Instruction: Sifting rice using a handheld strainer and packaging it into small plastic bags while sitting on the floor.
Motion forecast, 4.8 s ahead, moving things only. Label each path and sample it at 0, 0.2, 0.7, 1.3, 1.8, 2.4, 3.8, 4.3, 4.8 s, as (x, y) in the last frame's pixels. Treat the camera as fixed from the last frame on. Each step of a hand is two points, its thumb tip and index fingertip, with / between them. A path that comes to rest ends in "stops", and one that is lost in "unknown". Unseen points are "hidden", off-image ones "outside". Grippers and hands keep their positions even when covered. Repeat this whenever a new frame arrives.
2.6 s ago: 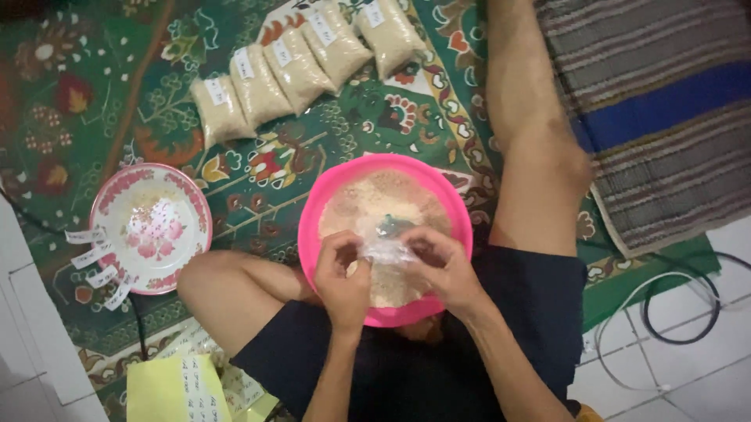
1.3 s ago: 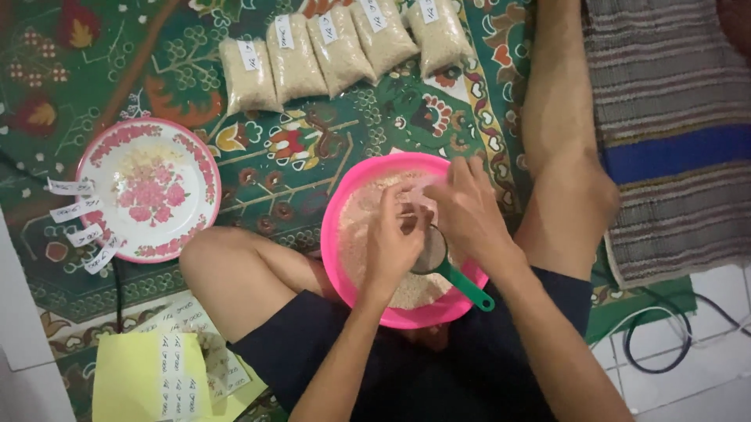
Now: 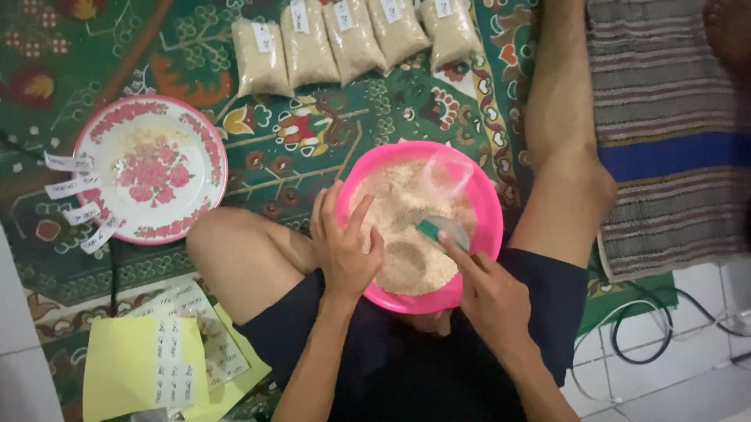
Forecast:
green handheld strainer: (444, 233) (453, 233) (424, 238) (410, 245) (422, 233) (473, 228) (461, 244) (452, 246) (455, 249)
left hand: (368, 226)/(370, 195) (367, 228)/(376, 190) (388, 208)/(385, 209) (375, 212)/(366, 195) (379, 212)/(374, 201) (383, 217)/(379, 196) (385, 214)/(382, 187) (381, 216)/(377, 188) (388, 225)/(383, 186)
right hand: (473, 267)/(446, 238) (473, 270)/(460, 241) (436, 264)/(407, 248) (424, 281)/(389, 253) (450, 276)/(415, 235) (488, 276)/(482, 239) (479, 277)/(475, 239) (467, 273)/(478, 223) (473, 278)/(481, 226)

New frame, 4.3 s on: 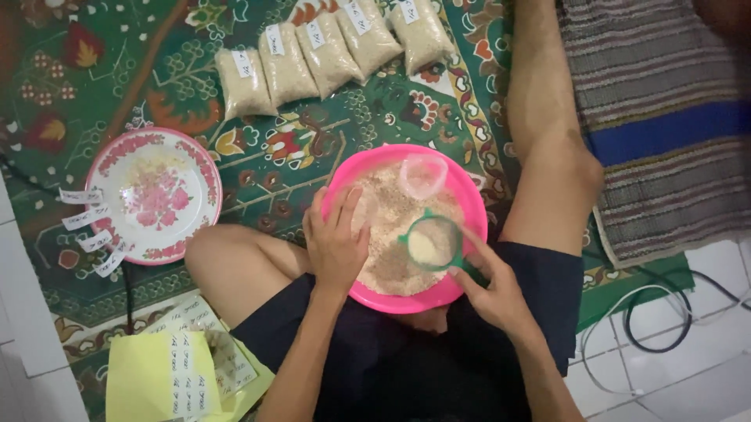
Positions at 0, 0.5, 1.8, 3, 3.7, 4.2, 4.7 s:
green handheld strainer: (433, 243) (436, 245) (423, 245) (432, 282) (444, 283) (440, 283) (421, 282)
left hand: (367, 219)/(359, 192) (376, 227)/(364, 190) (380, 262)/(372, 216) (383, 269)/(425, 247) (397, 268)/(438, 248) (388, 270)/(433, 249) (367, 274)/(411, 247)
right hand: (451, 268)/(459, 218) (456, 273)/(460, 220) (447, 276)/(452, 221) (436, 320)/(427, 277) (474, 290)/(453, 283) (451, 313)/(422, 301) (426, 344)/(407, 300)

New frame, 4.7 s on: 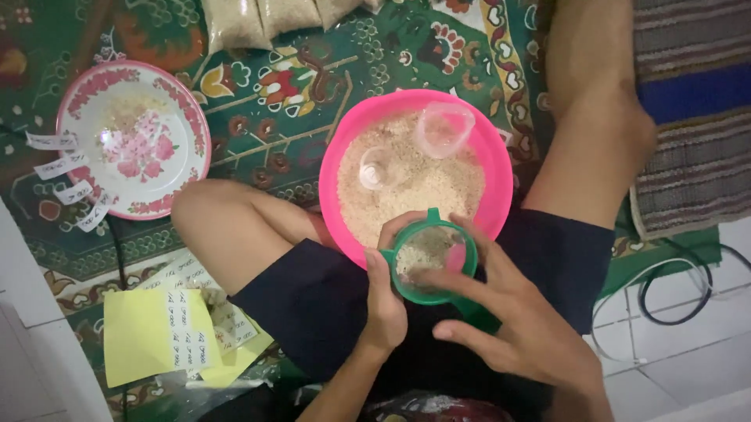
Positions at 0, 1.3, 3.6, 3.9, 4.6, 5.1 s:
green handheld strainer: (433, 260) (416, 187) (481, 198) (478, 194) (441, 254) (425, 258)
left hand: (370, 251)/(422, 218) (414, 217)/(330, 146) unknown
right hand: (436, 331)/(416, 281) (437, 235)/(453, 183) (509, 233)/(488, 199) (501, 234)/(482, 200) (479, 301)/(456, 253) (462, 303)/(443, 257)

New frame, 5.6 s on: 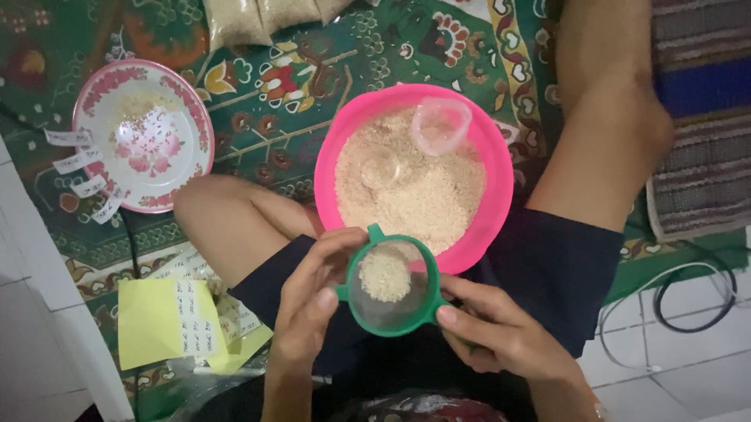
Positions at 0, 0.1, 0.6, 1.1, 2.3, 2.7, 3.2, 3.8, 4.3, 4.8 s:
green handheld strainer: (391, 285) (386, 292) (373, 294) (387, 285) (461, 219) (472, 213) (469, 218) (452, 230) (444, 228) (434, 231)
left hand: (332, 288)/(362, 239) (325, 298)/(357, 246) (326, 316)/(323, 268) (393, 326)/(396, 287) (122, 167)/(126, 172) (132, 145)/(127, 133) (335, 201)/(340, 192) (484, 278)/(462, 234) (461, 272)/(447, 223) (465, 273)/(448, 212)
right hand: (440, 312)/(402, 271) (437, 320)/(400, 276) (421, 321)/(388, 280) (435, 314)/(401, 272) (484, 253)/(465, 233) (490, 250)/(474, 224) (498, 256)/(476, 220) (484, 268)/(463, 234) (476, 266)/(457, 231) (466, 268)/(447, 243)

